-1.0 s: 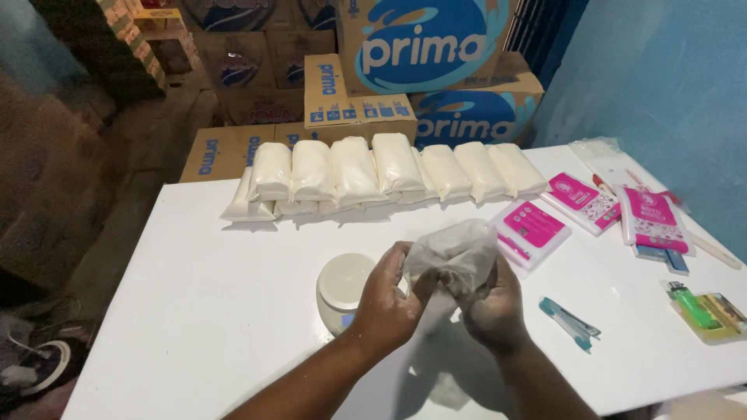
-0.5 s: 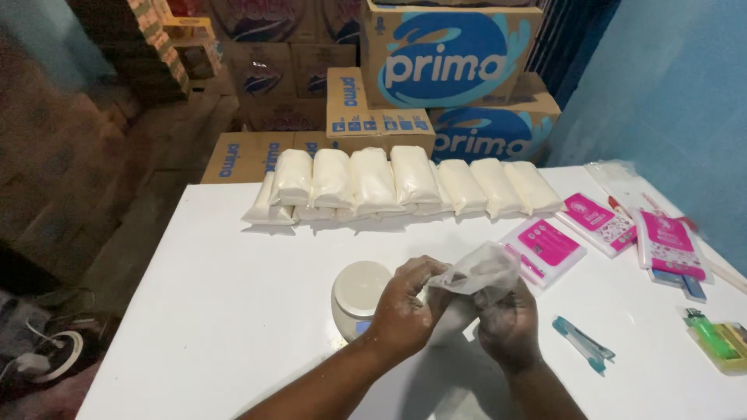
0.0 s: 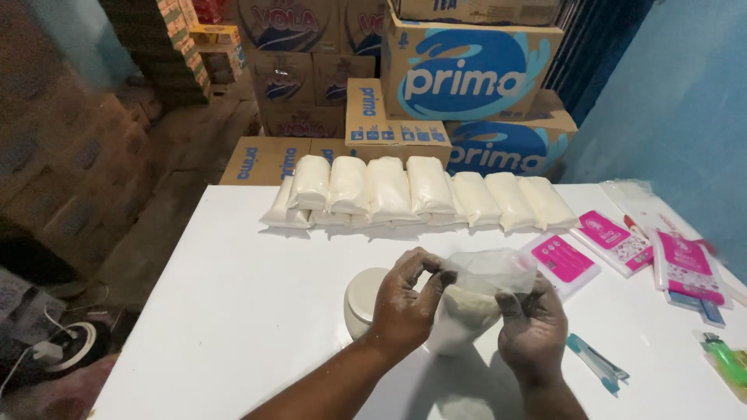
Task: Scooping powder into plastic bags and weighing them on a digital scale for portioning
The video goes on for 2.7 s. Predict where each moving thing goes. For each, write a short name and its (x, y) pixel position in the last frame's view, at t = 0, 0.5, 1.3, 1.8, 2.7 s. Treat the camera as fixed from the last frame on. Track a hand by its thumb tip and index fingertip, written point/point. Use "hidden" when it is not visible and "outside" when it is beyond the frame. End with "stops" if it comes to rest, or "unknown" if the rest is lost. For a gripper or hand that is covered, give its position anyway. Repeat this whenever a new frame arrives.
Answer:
left hand: (451, 274)/(448, 280) (449, 277)/(450, 286) (449, 280)/(449, 277) (470, 296)/(469, 289) (464, 296)/(466, 286)
right hand: (505, 291)/(510, 287) (513, 294)/(521, 300) (528, 300)/(536, 309) (486, 308)/(492, 291) (481, 305)/(478, 285)

